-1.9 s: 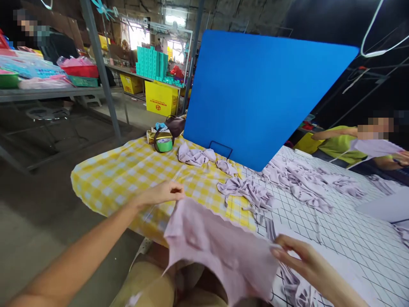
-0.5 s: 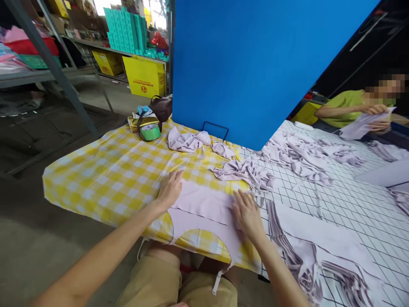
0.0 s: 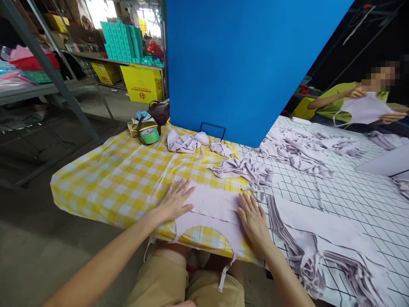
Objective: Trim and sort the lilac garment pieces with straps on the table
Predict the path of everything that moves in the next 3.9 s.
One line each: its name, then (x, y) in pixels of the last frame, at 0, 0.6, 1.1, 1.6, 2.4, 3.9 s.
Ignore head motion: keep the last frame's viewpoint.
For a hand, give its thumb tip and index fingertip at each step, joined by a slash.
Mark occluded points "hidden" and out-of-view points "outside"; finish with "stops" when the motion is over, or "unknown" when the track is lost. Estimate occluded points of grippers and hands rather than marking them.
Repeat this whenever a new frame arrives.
left hand: (189, 205)/(193, 189) (230, 229)/(235, 211) (237, 244)/(239, 218) (237, 245)/(240, 218) (256, 253)/(251, 266) (222, 221)/(221, 221)
right hand: (240, 210)/(239, 197) (227, 265)/(225, 262) outside outside (254, 269)/(244, 270) (235, 218)/(236, 224)

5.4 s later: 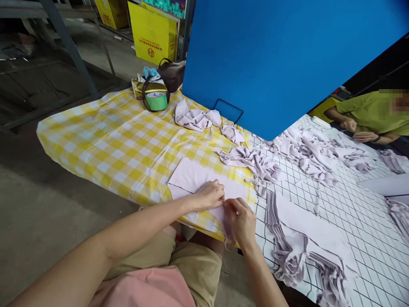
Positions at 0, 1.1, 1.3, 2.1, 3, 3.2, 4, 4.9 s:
lilac strapped garment: (206, 188) (206, 188) (209, 188) (208, 192) (209, 195) (209, 196) (207, 194) (208, 191)
left hand: (223, 202)/(222, 202) (221, 200)/(222, 203) (220, 203)/(221, 204) (183, 192)/(190, 178) (183, 194)/(190, 178) (183, 194)/(190, 178) (193, 215)/(188, 225) (187, 194)/(186, 198)
right hand: (227, 202)/(224, 204) (229, 203)/(227, 211) (228, 212)/(228, 219) unknown

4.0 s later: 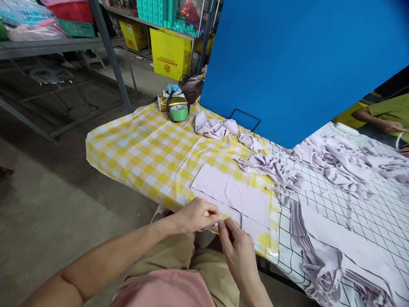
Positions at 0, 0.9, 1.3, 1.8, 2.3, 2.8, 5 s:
lilac strapped garment: (230, 200) (230, 197) (231, 197) (232, 197) (233, 197) (232, 196) (264, 136)
left hand: (221, 218)/(216, 227) (211, 199)/(210, 203) (215, 195)/(215, 195) (216, 192)/(213, 194) (216, 192)/(215, 194) (209, 194)/(214, 197) (233, 103)/(230, 108)
right hand: (220, 221)/(223, 240) (221, 204)/(217, 207) (223, 192)/(223, 197) (218, 189)/(217, 192) (221, 190)/(217, 193) (219, 213)/(216, 214) (334, 148)/(338, 157)

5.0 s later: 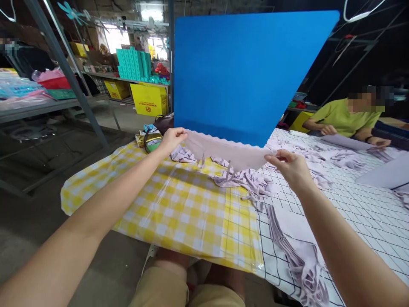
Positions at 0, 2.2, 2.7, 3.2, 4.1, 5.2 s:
lilac strapped garment: (225, 153) (221, 200) (290, 199) (375, 256) (316, 237) (318, 239)
left hand: (188, 135)/(187, 139) (189, 179)/(184, 187) (230, 165)/(225, 171) (290, 208)/(293, 211) (278, 213)/(282, 219) (233, 182)/(234, 183)
right hand: (263, 155)/(270, 161) (259, 201)/(263, 207) (368, 208)/(365, 215) outside (363, 237)/(360, 244) (265, 183)/(255, 177)

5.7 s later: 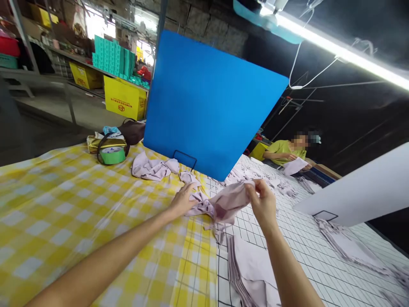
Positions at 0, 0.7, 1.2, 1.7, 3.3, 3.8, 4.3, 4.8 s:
lilac strapped garment: (220, 203) (162, 215) (139, 255) (133, 253) outside (158, 253) (157, 246) (158, 250)
left hand: (195, 199)/(198, 183) (125, 198)/(143, 190) (131, 234)/(138, 230) (160, 231)/(158, 232) (61, 267)/(77, 260) (126, 218)/(141, 206) (132, 251)/(145, 232) (141, 253)/(151, 232)
right hand: (248, 184)/(250, 189) (226, 222)/(225, 221) (191, 248)/(189, 251) (168, 233)/(164, 225) (224, 291)/(228, 283) (197, 232)/(196, 232) (182, 255)/(184, 236) (188, 248)/(190, 231)

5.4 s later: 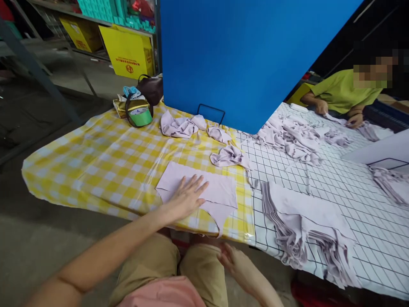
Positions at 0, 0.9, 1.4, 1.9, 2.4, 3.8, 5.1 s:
left hand: (203, 201)/(208, 185) (228, 229)/(226, 200) (227, 228)/(226, 200) (240, 231)/(239, 236) (218, 222)/(215, 227) (212, 197)/(212, 199) (191, 192)/(200, 184)

